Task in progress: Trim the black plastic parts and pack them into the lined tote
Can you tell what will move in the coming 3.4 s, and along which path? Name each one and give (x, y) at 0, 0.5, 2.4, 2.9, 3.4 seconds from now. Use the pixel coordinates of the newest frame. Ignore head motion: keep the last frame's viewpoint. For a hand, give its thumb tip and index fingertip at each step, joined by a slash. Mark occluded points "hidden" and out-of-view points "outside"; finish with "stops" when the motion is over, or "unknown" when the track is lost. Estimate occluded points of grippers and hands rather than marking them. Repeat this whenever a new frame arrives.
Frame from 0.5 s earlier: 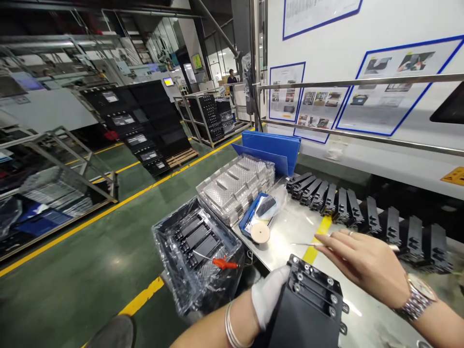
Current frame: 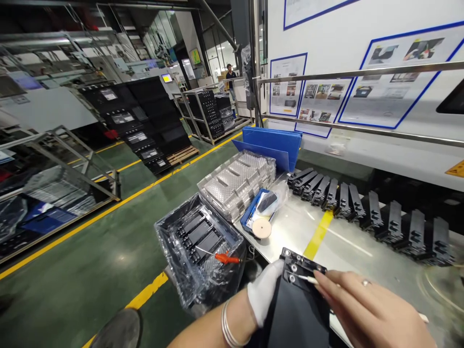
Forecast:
black plastic panel: (299, 309) (294, 310) (275, 287) (278, 291) (281, 294)
metal trimming knife: (326, 283) (327, 295) hidden (310, 265) (325, 263)
left hand: (293, 262)/(306, 259) (292, 259)/(315, 279) (253, 242)/(275, 256) unknown

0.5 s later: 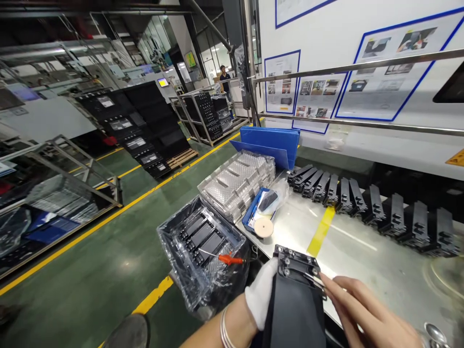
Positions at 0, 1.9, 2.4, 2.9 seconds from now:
black plastic panel: (297, 307) (277, 286) (280, 289) (283, 292)
metal trimming knife: (330, 291) hidden (311, 261) (326, 259)
left hand: (293, 256)/(317, 276) (253, 241)/(275, 254) unknown

